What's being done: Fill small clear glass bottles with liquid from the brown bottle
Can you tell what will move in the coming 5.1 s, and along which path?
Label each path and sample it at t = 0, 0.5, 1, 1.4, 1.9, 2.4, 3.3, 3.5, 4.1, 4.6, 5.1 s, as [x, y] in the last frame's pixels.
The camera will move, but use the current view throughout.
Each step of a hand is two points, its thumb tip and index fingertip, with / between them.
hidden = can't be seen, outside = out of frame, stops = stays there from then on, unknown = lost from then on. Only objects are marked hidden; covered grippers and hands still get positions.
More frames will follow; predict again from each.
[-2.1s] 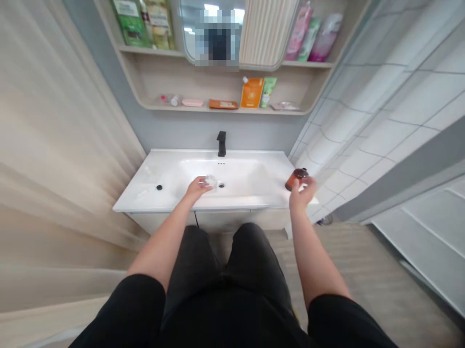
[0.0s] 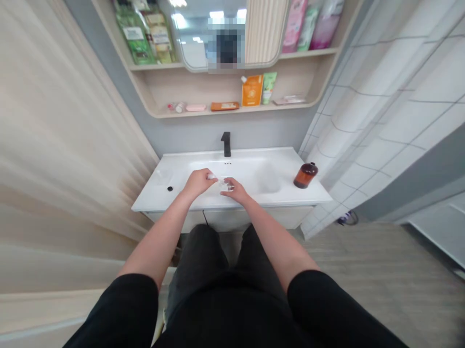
small clear glass bottle: [225, 187] [224, 188] [223, 187] [223, 188] [222, 189] [222, 188] [223, 189] [223, 188] [224, 187] [226, 189] [158, 182]
white pump top: [211, 177] [219, 181] [219, 182] [220, 183] [220, 183] [220, 182] [220, 182] [220, 182] [222, 184] [224, 187] [150, 186]
left hand: [217, 180]/[213, 179] [225, 183]/[223, 182] [219, 185]/[217, 176] [220, 184]/[217, 175] [218, 185]/[217, 175] [223, 188]/[219, 176] [222, 186]/[220, 177] [222, 186]/[221, 177] [226, 192]/[224, 179] [225, 195]/[227, 182] [165, 188]/[147, 181]
right hand: [220, 194]/[223, 181] [220, 193]/[222, 183] [220, 193]/[222, 183] [220, 193]/[222, 183] [220, 194]/[222, 184] [220, 194]/[222, 183] [220, 195]/[223, 183] [220, 195]/[223, 183] [225, 192]/[225, 180] [230, 183]/[228, 182] [225, 185]/[225, 183]

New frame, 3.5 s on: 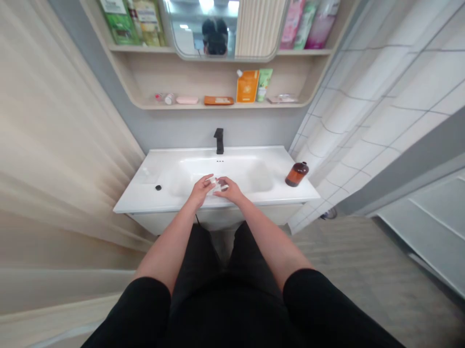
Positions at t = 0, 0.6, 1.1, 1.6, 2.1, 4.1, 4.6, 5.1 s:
brown glass bottle: [296, 174] [296, 174] [296, 174] [296, 174] [296, 174] hidden [236, 205] [234, 217]
small black bottle cap: [158, 188] [158, 188] [158, 188] [158, 188] [158, 188] [210, 188] [230, 193] [229, 207]
small clear glass bottle: [217, 188] [218, 186] [220, 189] [145, 181] stops
white pump top: [214, 181] [215, 183] [217, 186] [135, 185] [132, 186] hidden hidden hidden
left hand: [216, 185]/[214, 176] [220, 191]/[217, 178] [218, 194]/[220, 180] [152, 188]/[131, 180] [142, 188]/[120, 181] [213, 189]/[210, 187] [233, 193]/[231, 187] [237, 207]/[234, 204]
right hand: [213, 194]/[216, 181] [218, 192]/[219, 179] [223, 182]/[222, 181] [219, 184]/[218, 182] [219, 185]/[218, 184] unknown

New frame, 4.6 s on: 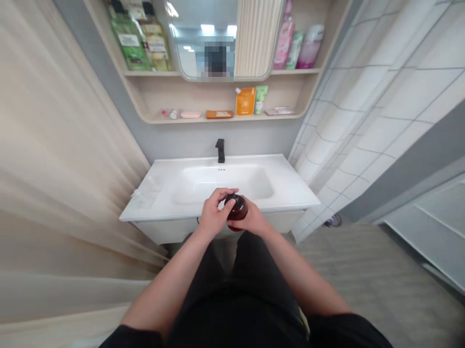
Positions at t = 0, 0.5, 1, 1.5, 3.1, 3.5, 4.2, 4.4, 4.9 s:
brown glass bottle: [237, 212] [235, 225] [237, 234] [236, 233] [157, 199] [154, 197] stops
small black bottle cap: [231, 199] [230, 214] [237, 224] [233, 223] [154, 188] [148, 187] stops
small clear glass bottle: [144, 199] [144, 199] [144, 199] [144, 199] [144, 199] [144, 199] [137, 195] [138, 195] [201, 218]
white pump top: [135, 193] [135, 193] [135, 193] [135, 193] [135, 193] [135, 193] [126, 185] [133, 194] [189, 213]
left hand: [234, 199]/[232, 194] [237, 212]/[235, 210] [234, 221]/[238, 205] [240, 227]/[236, 207] [163, 193]/[156, 182] [199, 200]/[198, 198] [134, 188]/[133, 181] [142, 195]/[141, 190] [189, 214]/[190, 203]
right hand: [227, 223]/[231, 203] [224, 234]/[228, 212] [226, 246]/[231, 219] [225, 249]/[228, 222] [260, 195]/[262, 189] [255, 196]/[252, 193] [247, 191]/[244, 187] [242, 196]/[237, 192] [212, 232]/[214, 202]

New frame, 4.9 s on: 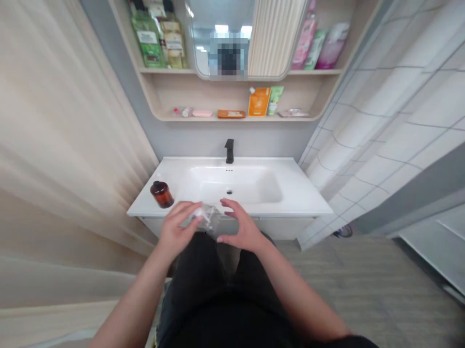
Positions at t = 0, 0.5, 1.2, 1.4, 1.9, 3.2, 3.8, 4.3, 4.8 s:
brown glass bottle: [162, 194] [162, 194] [162, 194] [162, 194] [162, 194] [162, 194] [162, 194] [165, 194] [223, 220]
small black bottle cap: [156, 185] [156, 185] [156, 185] [156, 185] [156, 185] [156, 185] [156, 185] [159, 183] [222, 211]
small clear glass bottle: [209, 219] [242, 223] [238, 228] [242, 223] [236, 232] [295, 196] [298, 189] stops
white pump top: [198, 214] [238, 216] [235, 222] [240, 218] [229, 223] [130, 215] [145, 201] stops
left hand: [197, 215]/[199, 203] [245, 222]/[242, 205] [243, 232]/[238, 209] [242, 227]/[240, 208] [244, 231]/[243, 214] [138, 210]/[130, 213] [151, 201]/[146, 200] [167, 188]/[154, 181] [229, 220]/[222, 205]
right hand: [219, 235]/[223, 203] [232, 233]/[241, 210] [230, 244]/[236, 217] [232, 239]/[239, 214] [226, 247]/[231, 218] [283, 196]/[298, 194] [289, 188]/[305, 186] [286, 194]/[302, 185] [215, 242]/[224, 209]

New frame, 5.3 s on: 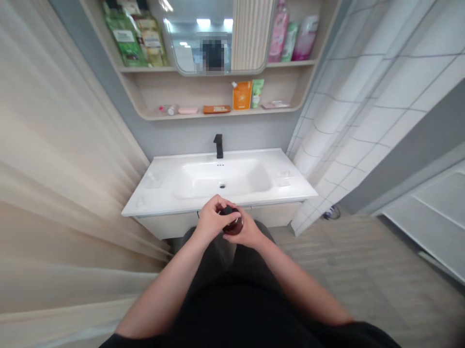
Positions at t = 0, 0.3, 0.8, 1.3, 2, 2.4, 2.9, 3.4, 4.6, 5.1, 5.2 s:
brown glass bottle: [232, 222] [232, 224] [230, 225] [235, 221] [234, 215] [224, 212] [204, 192] [199, 177] [204, 182] stops
small black bottle cap: [227, 212] [229, 216] [226, 215] hidden hidden [160, 201] stops
small clear glass bottle: [283, 179] [283, 179] [283, 179] [283, 179] [283, 179] [283, 179] [283, 179] [281, 175] [221, 185] stops
left hand: [240, 214]/[232, 206] [236, 217]/[237, 203] [230, 215]/[229, 209] unknown
right hand: [223, 237]/[225, 209] [223, 239]/[226, 212] [222, 239]/[225, 214] [226, 235]/[231, 212] [226, 227]/[231, 206] [214, 224]/[222, 200] [260, 186]/[275, 174] [274, 179]/[286, 170] [220, 192]/[222, 180] stops

